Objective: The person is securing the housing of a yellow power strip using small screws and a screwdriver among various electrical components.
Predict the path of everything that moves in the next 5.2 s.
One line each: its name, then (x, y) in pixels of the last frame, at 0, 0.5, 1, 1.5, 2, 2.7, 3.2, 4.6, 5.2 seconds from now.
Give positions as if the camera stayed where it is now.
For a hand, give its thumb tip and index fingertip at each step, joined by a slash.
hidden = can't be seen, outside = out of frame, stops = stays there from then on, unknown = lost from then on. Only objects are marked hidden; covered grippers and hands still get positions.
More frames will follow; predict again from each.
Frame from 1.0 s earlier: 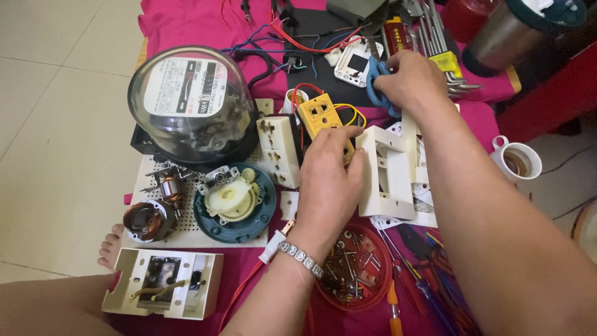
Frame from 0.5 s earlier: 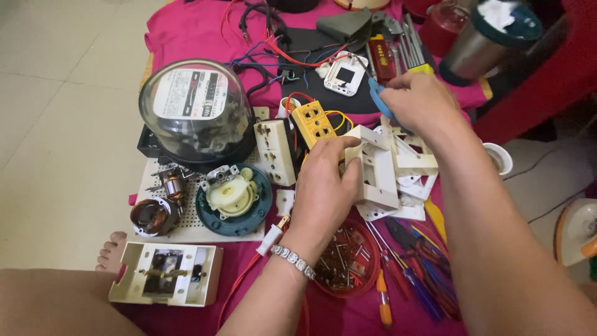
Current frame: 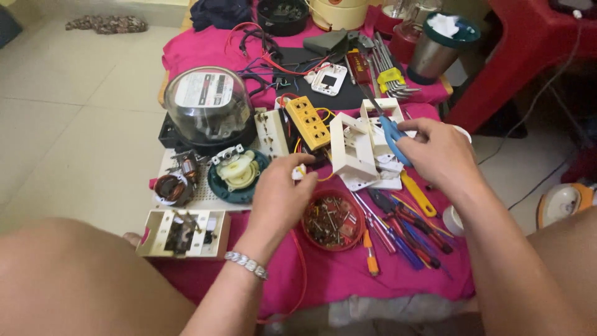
blue-handled scissors: (390, 131) (406, 199) (391, 194) (385, 190) (384, 185) (385, 181) (380, 171) (400, 132) (399, 134)
left hand: (314, 177)/(312, 161) (271, 229)/(275, 212) (293, 242)/(286, 232) (276, 219)/(277, 205) (291, 229)/(282, 201) (303, 238)/(303, 218) (302, 239)/(296, 216) (308, 230)/(301, 218) (310, 232)/(302, 222)
right hand: (405, 149)/(399, 131) (419, 191)/(418, 175) (406, 189)/(402, 172) (403, 188)/(397, 171) (399, 199)/(395, 175) (396, 190)/(399, 169) (395, 175)/(394, 162) (417, 137)/(420, 127) (424, 137)/(427, 134)

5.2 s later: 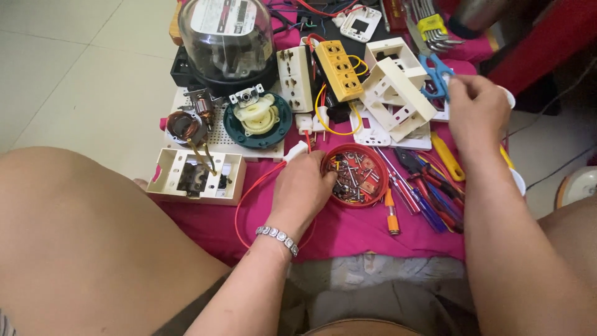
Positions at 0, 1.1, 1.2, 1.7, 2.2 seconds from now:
blue-handled scissors: (435, 71) (435, 71) (435, 71) (435, 71) (420, 39)
white plastic junction box: (398, 99) (391, 66) (389, 65) (392, 65) (378, 55)
white plastic junction box: (394, 56) (387, 91) (385, 96) (387, 103) (404, 65)
left hand: (331, 176)/(323, 167) (332, 189)/(324, 176) (328, 182)/(322, 173) (334, 166)/(332, 153) (340, 154)/(337, 133)
right hand: (456, 84)/(458, 83) (406, 83)/(429, 65) (403, 93)/(424, 73) (405, 102)/(422, 83) (432, 51)/(439, 53)

